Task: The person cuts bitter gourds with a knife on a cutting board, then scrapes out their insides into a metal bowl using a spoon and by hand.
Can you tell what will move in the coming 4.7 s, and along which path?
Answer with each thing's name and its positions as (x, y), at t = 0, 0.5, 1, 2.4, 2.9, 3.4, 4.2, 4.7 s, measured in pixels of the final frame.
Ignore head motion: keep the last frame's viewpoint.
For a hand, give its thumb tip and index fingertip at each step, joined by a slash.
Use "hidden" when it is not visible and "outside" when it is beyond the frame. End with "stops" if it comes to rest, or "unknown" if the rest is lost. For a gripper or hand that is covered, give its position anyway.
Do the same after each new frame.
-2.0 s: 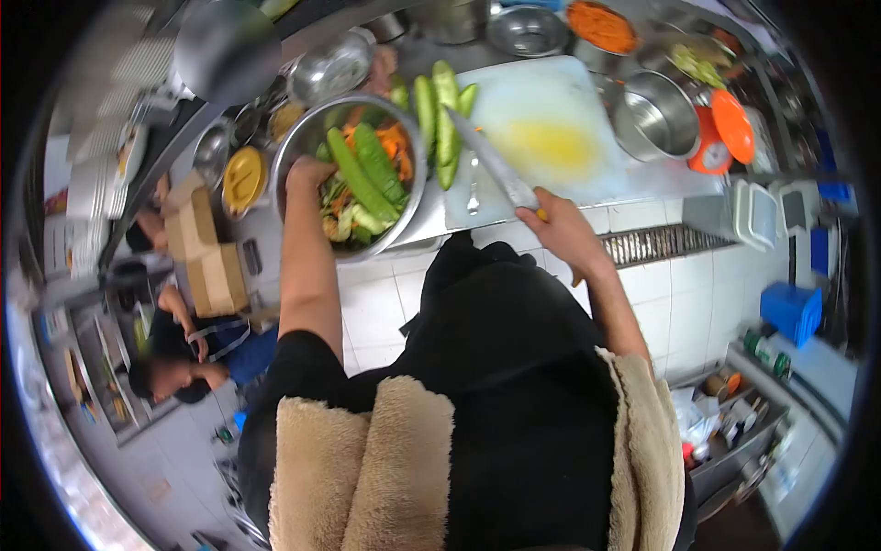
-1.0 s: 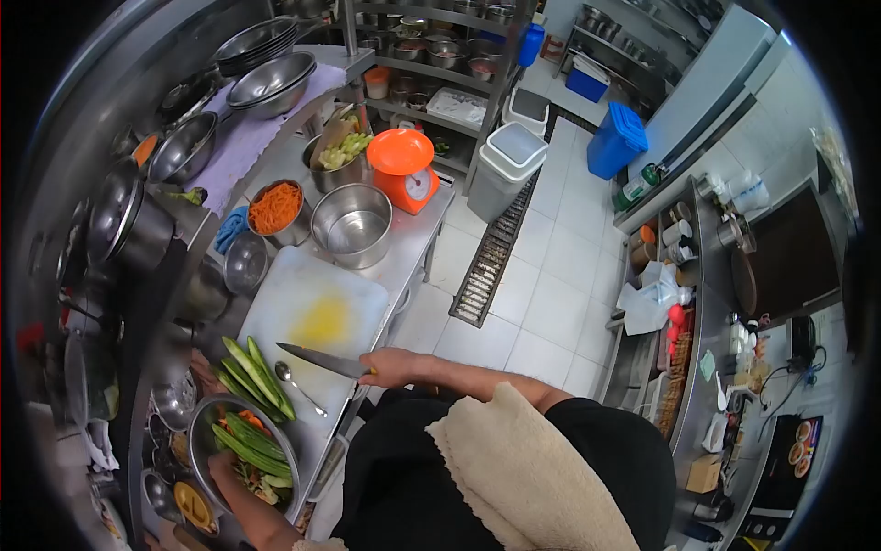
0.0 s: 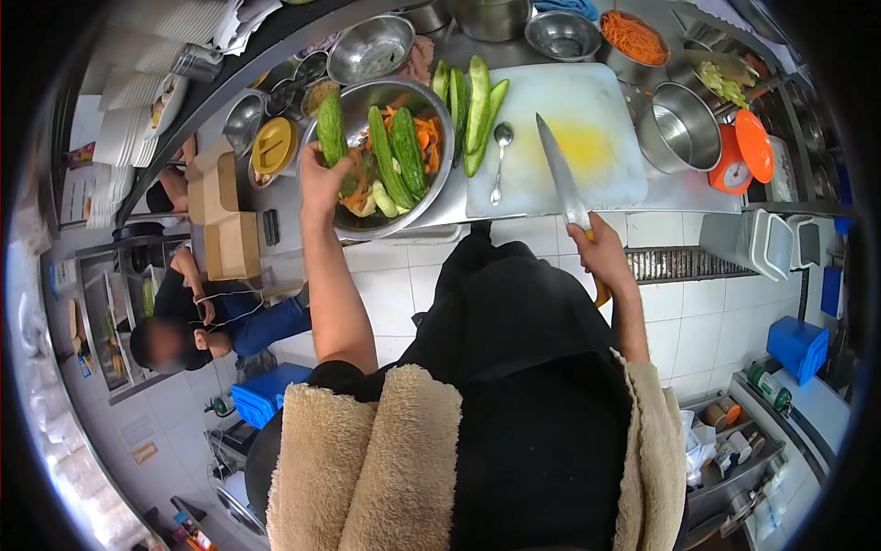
chef's knife with yellow handle: (571, 201) (574, 212) (589, 212) (600, 216) (632, 230) (627, 251) (633, 242) (636, 240)
long bitter gourd: (330, 128) (304, 152) (296, 115) (364, 154) (570, 175) (578, 153) (593, 169) (581, 191)
left hand: (350, 155)/(332, 145) (340, 148)/(320, 149) (326, 128)/(290, 122) (364, 138)/(375, 130) (584, 174)/(585, 170) (600, 187)/(606, 146) (605, 186)/(625, 160) (615, 177)/(637, 165)
right hand: (572, 227)/(580, 229) (573, 238)/(580, 243) (587, 237)/(594, 240) (598, 238)/(601, 247) (627, 246)/(623, 258) (628, 267)/(617, 281) (629, 262)/(629, 272) (631, 269)/(634, 272)

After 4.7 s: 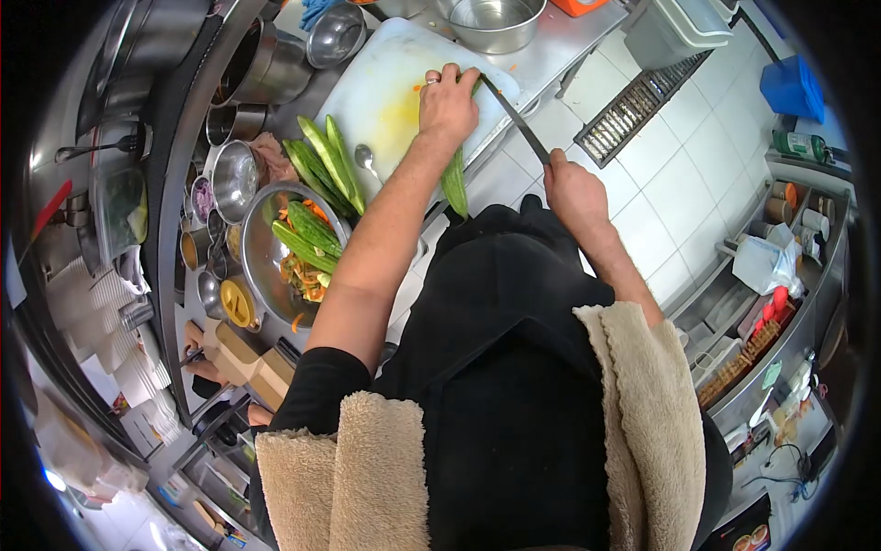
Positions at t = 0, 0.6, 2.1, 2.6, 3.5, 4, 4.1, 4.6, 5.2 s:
chef's knife with yellow handle: (531, 139) (507, 119) (518, 150) (530, 164) (513, 152) (491, 136) (487, 133) (504, 166) (480, 163)
long bitter gourd: (452, 143) (435, 127) (401, 125) (417, 121) (415, 122) (414, 122) (412, 122) (422, 130) (433, 140)
left hand: (468, 103)/(475, 74) (456, 105)/(467, 79) (454, 117)/(411, 89) (463, 134)/(438, 97) unknown
right hand: (549, 169)/(558, 168) (533, 154)/(533, 149) (529, 168)/(536, 183) (540, 181)/(543, 196) (516, 167)/(524, 182) (489, 148)/(501, 157) (487, 146)/(499, 155) (507, 183)/(519, 194) (480, 175)/(492, 184)

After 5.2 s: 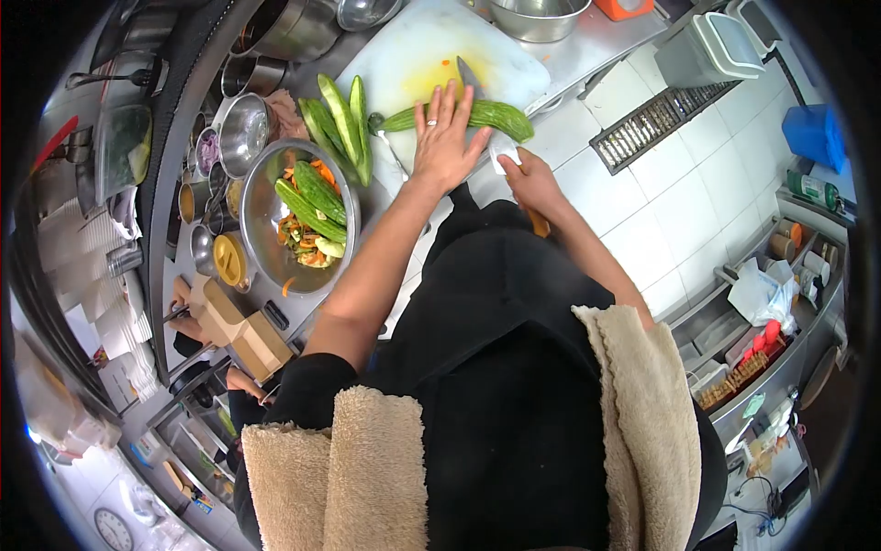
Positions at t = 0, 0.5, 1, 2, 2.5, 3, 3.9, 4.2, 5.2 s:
chef's knife with yellow handle: (501, 146) (517, 148) (511, 147) (474, 139) (473, 139) (453, 136) (407, 112) (397, 110) (519, 92)
long bitter gourd: (458, 114) (480, 119) (478, 118) (474, 118) (479, 120) (485, 122) (485, 122) (496, 118) (265, 213)
left hand: (489, 131)/(468, 87) (469, 137)/(441, 102) (466, 136)/(441, 100) (461, 134)/(437, 99) (459, 143)/(423, 107) (463, 150)/(418, 119) (498, 130)/(499, 97) (501, 135)/(496, 108) (274, 196)/(264, 191)
right hand: (499, 157)/(510, 169) (521, 166)/(532, 174) (515, 166)/(529, 172) (483, 156)/(496, 154) (485, 158)/(493, 157) (474, 159)/(489, 159) (473, 166)/(465, 151) (478, 161)/(485, 162) (542, 116)/(553, 119)

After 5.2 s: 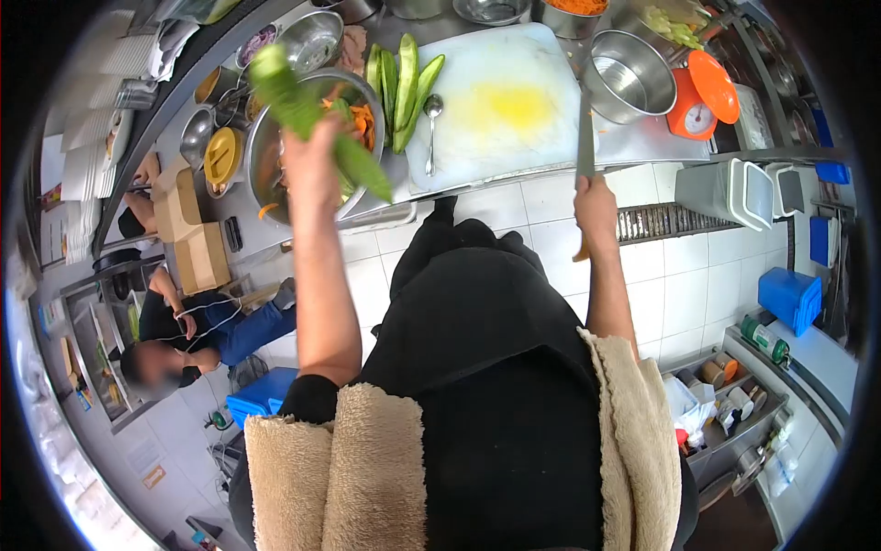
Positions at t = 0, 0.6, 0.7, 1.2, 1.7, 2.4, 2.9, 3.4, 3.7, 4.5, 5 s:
chef's knife with yellow handle: (585, 152) (546, 123) (531, 108) (484, 94) (459, 99) stops
metal spoon: (432, 131) (432, 131) (432, 131) (432, 131) (447, 113) (302, 107) (287, 106) (293, 134) (295, 121) (297, 114) (297, 152)
long bitter gourd: (317, 124) (242, 189) (247, 190) (268, 161) (270, 168) (288, 175) (278, 185) (277, 178) (277, 170) (279, 166) (285, 169)
left hand: (337, 114)/(325, 104) (233, 174)/(238, 173) (239, 172)/(245, 171) (269, 144)/(278, 134) (269, 152)/(278, 148) (281, 157)/(285, 126) (276, 167)/(278, 130) (274, 157)/(277, 124) (263, 144)/(277, 119) (265, 133)/(284, 116) (273, 129)/(295, 114)
right hand: (579, 176)/(584, 183) (560, 148)/(568, 154) (551, 142)/(567, 146) (519, 122)/(535, 115) (441, 133)/(458, 115) (314, 113)/(307, 99) (302, 112)/(289, 100) (298, 140)/(298, 131) (304, 127)/(300, 116) (304, 121)/(306, 113) (284, 167)/(298, 144)

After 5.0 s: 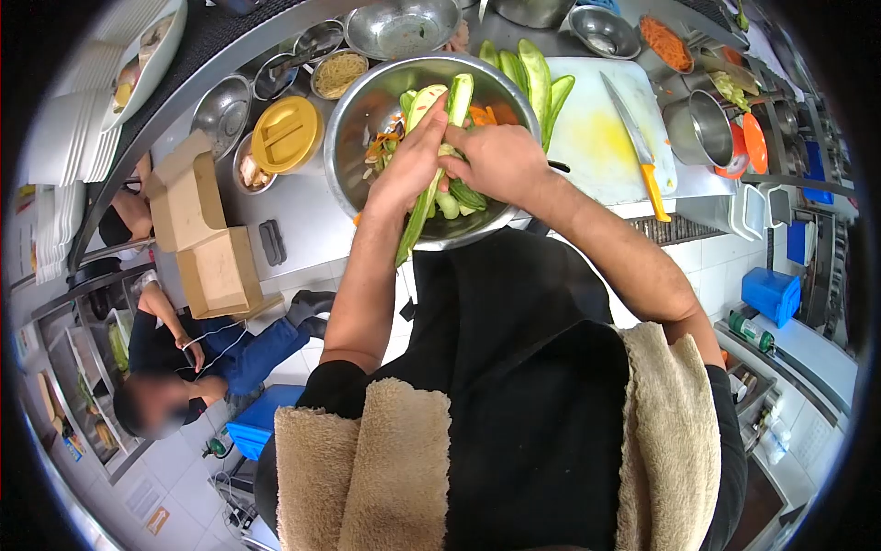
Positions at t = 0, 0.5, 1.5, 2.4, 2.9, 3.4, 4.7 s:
metal spoon: (452, 149) hidden hidden (449, 133) hidden hidden (436, 169)
long bitter gourd: (436, 168) (446, 135) (439, 119) (454, 100) (447, 92) (440, 80) (399, 86)
left hand: (441, 111)/(450, 100) (436, 181)/(438, 128) (427, 133)/(432, 112) (436, 115)/(443, 100) (438, 99)/(438, 86) (434, 77)/(433, 64) (380, 86)/(401, 67)
right hand: (443, 166)/(456, 139) (456, 132)/(477, 118) (469, 121)/(471, 109) (463, 137)/(464, 126) (421, 182)/(437, 156) (423, 173)/(452, 145) (445, 186)/(458, 168)

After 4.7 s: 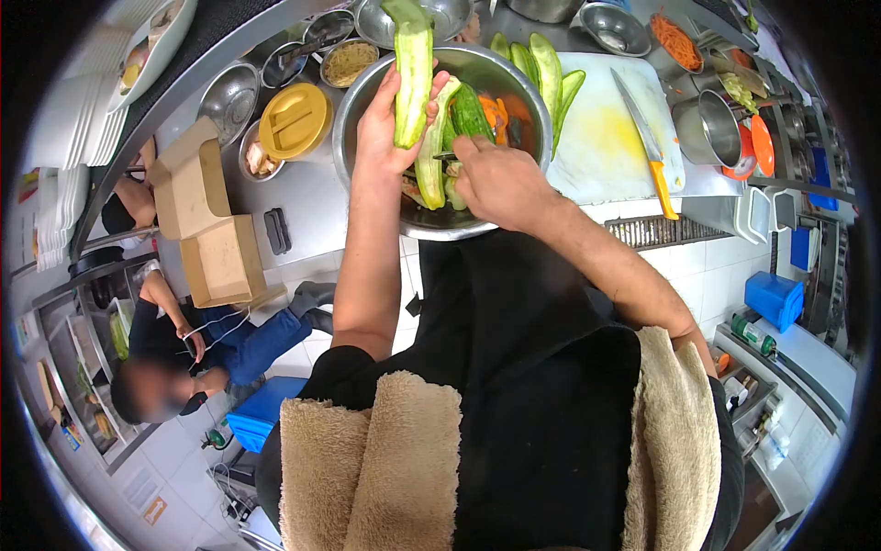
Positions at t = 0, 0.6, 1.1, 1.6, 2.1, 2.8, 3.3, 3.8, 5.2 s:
metal spoon: (447, 157) (486, 116) (466, 125) (507, 102) (511, 113) (627, 143) (612, 150) (502, 75) hidden
long bitter gourd: (413, 72) (449, 71) (481, 73) (461, 75) (472, 71) (624, 103) (604, 108) stops
bitter gourd half: (431, 149) (431, 149) (431, 149) (431, 149) hidden hidden (442, 123) (451, 134) (450, 151)
left hand: (393, 72)/(414, 55) (430, 72)/(453, 52) (456, 73)/(484, 62) (471, 84)/(436, 45) (488, 90)/(424, 43) (484, 64)/(475, 47) (452, 129)/(418, 111) (468, 146)/(441, 84) (465, 153)/(450, 93)
right hand: (456, 174)/(470, 156) (499, 135)/(502, 124) (497, 147)/(494, 131) (505, 115)/(498, 114) (484, 125)/(498, 102) (618, 147)/(629, 147) (604, 149)/(610, 153) (527, 84)/(522, 73) (478, 127)/(481, 108)

